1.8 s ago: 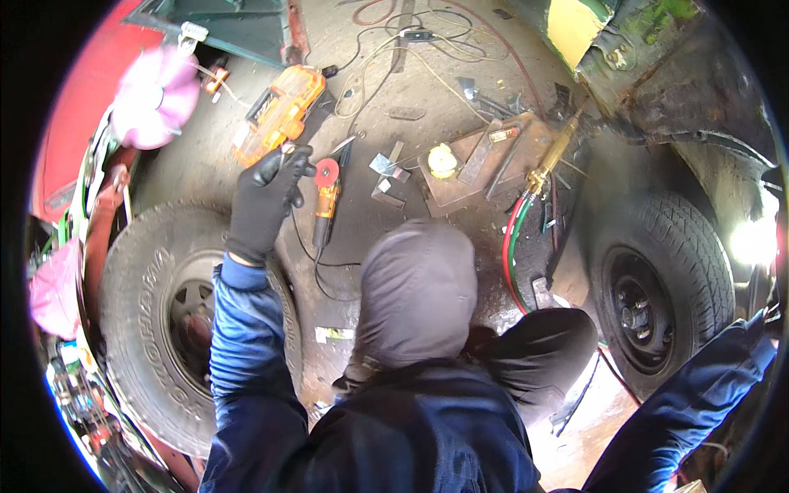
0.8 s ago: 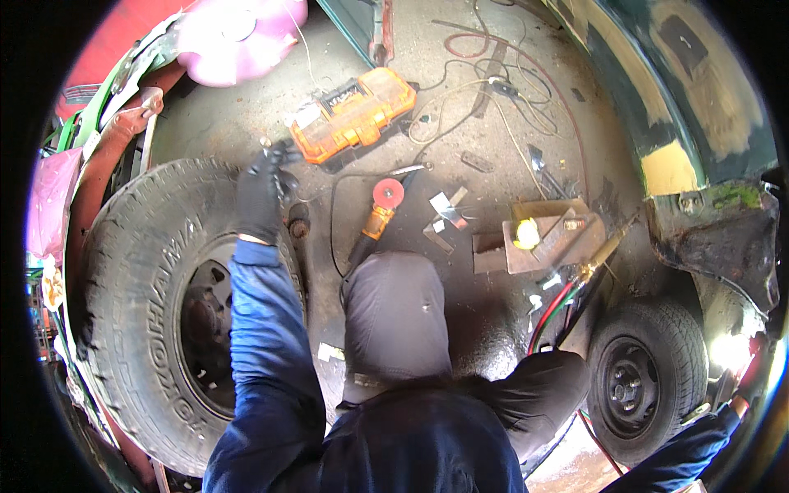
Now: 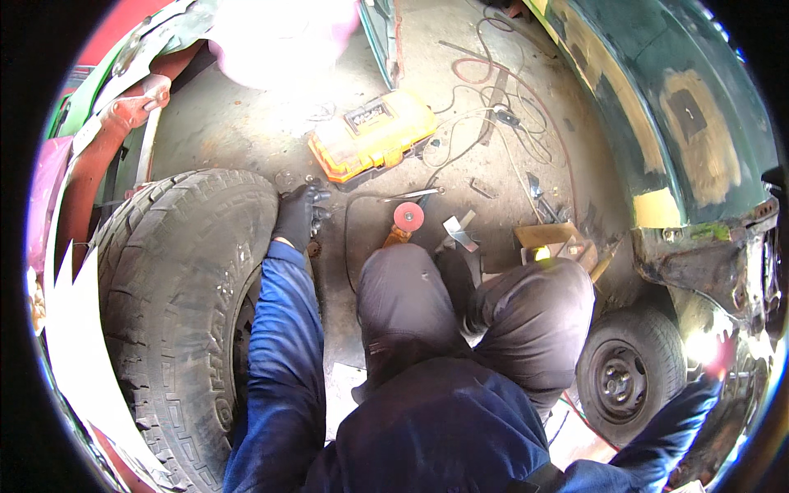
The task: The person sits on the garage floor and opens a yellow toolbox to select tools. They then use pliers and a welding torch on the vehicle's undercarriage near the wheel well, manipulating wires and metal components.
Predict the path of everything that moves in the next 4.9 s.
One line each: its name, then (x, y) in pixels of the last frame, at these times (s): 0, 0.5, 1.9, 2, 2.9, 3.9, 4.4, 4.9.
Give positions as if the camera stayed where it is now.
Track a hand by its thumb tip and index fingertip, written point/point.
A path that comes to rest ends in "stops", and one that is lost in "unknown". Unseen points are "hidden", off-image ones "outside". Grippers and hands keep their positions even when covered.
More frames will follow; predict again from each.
small silver ring wrench: (308, 181) (185, 284) (333, 182) (320, 185) (316, 190) (305, 165) (291, 147) (289, 141)
left hand: (313, 184)/(323, 184) (377, 216)/(381, 189) (352, 188)/(354, 175) (341, 196)/(341, 184) (331, 195)/(319, 198) (323, 157)/(318, 170) (311, 134)/(306, 151) (308, 128)/(304, 145)
right hand: (725, 336)/(735, 330) (707, 277)/(697, 246) (606, 271)/(590, 279) (601, 274)/(584, 283) (491, 164)/(487, 164) (423, 100)/(425, 103) (432, 109)/(428, 112) (373, 155)/(371, 136)

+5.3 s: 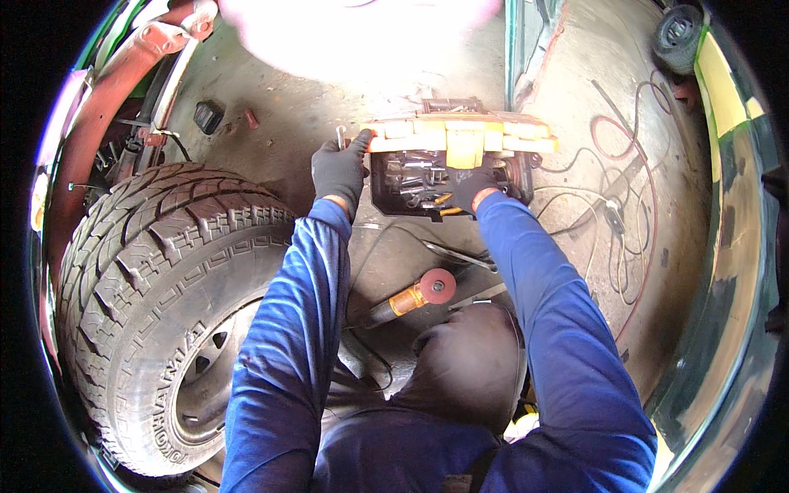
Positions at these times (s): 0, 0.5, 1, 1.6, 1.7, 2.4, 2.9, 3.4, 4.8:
right hand: (453, 187)/(447, 164) (462, 151)/(468, 133) (485, 173)/(482, 154) (502, 173)/(504, 172) (493, 186)/(493, 183) (443, 181)/(458, 164) (447, 205)/(445, 177) (453, 207)/(454, 190) (448, 205)/(453, 164)

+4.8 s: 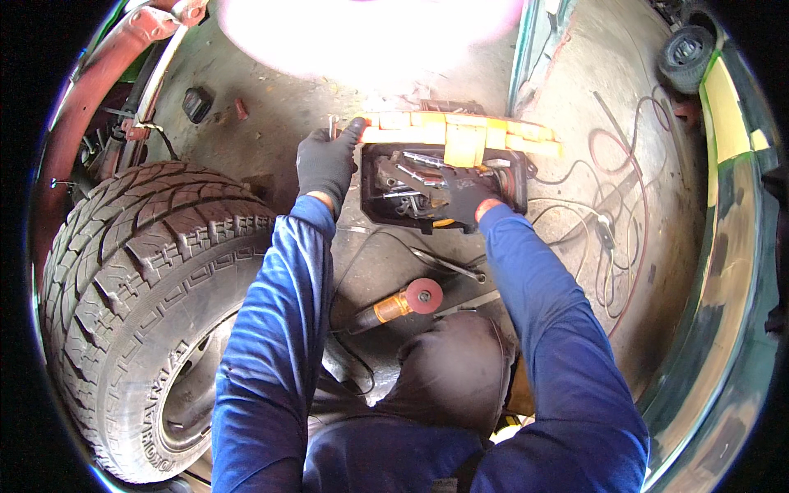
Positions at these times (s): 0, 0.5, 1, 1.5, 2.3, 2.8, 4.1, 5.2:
right hand: (439, 212)/(446, 169) (440, 183)/(443, 156) (453, 175)/(451, 153) (441, 167)/(442, 154) (449, 194)/(443, 178) (454, 175)/(443, 160) (462, 178)/(466, 154) (463, 220)/(443, 189)

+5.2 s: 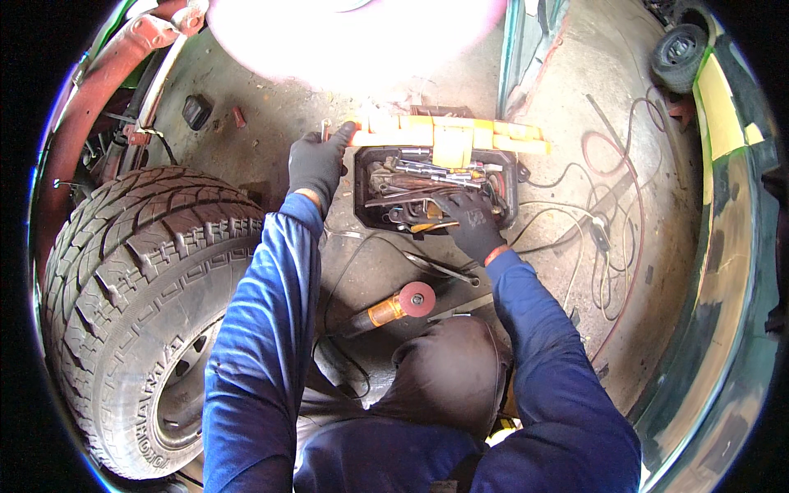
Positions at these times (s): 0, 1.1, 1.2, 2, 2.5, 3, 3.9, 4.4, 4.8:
left hand: (353, 123)/(338, 151) (355, 122)/(338, 150) (355, 120)/(339, 149) (355, 123)/(338, 149) (348, 117)/(335, 136) (345, 114)/(334, 133) (358, 131)/(339, 152) stops
right hand: (455, 224)/(435, 193) (445, 214)/(444, 175) (445, 212)/(446, 178) (445, 219)/(442, 173) (506, 230)/(514, 187) (551, 260)/(562, 221) (441, 216)/(434, 173) stops

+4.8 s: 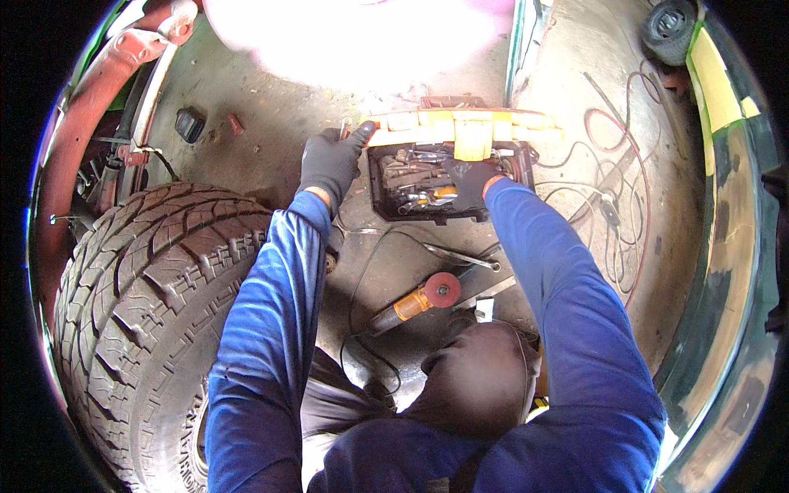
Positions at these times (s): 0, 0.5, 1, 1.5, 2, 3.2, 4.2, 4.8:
bunch of wrenches and yellow-handled pliers: (444, 192) (451, 178) (461, 179) (483, 183) (537, 199) (508, 282) (494, 285) (494, 285)
long silver wrench: hidden hidden hidden hidden (453, 172) (453, 172) (484, 168) (484, 185)
right hand: (460, 202)/(446, 165) (458, 195)/(451, 163) (470, 188)/(464, 157) (485, 189)/(488, 158) (537, 217)/(538, 195) (507, 282)/(511, 274) (494, 181)/(496, 164) (513, 201)/(514, 190)

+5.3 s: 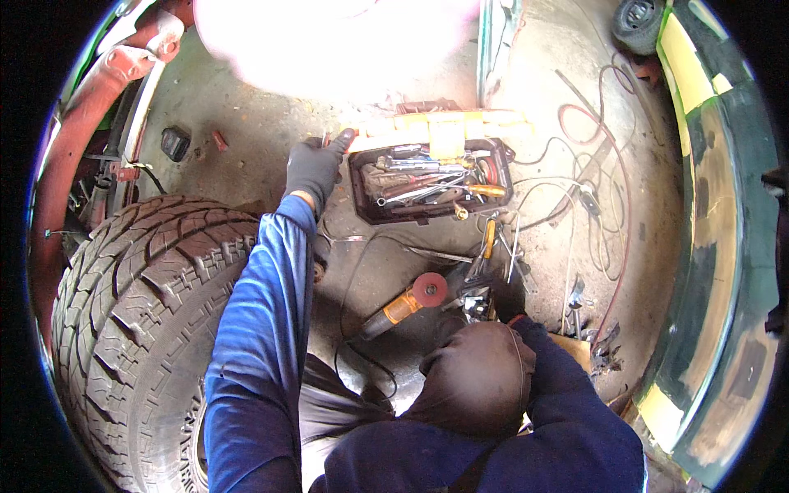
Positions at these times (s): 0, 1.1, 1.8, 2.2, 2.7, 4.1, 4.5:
long silver wrench: (491, 299) (475, 273) (475, 273) hidden hidden hidden hidden
silver ratchet wrench: hidden (445, 180) (456, 192) (467, 277) (479, 280) hidden hidden
right hand: (492, 277)/(501, 271) (453, 193)/(442, 180) (479, 200)/(479, 185) (485, 283)/(489, 266) (458, 242)/(461, 237) (421, 190)/(421, 179) (430, 197)/(425, 178)

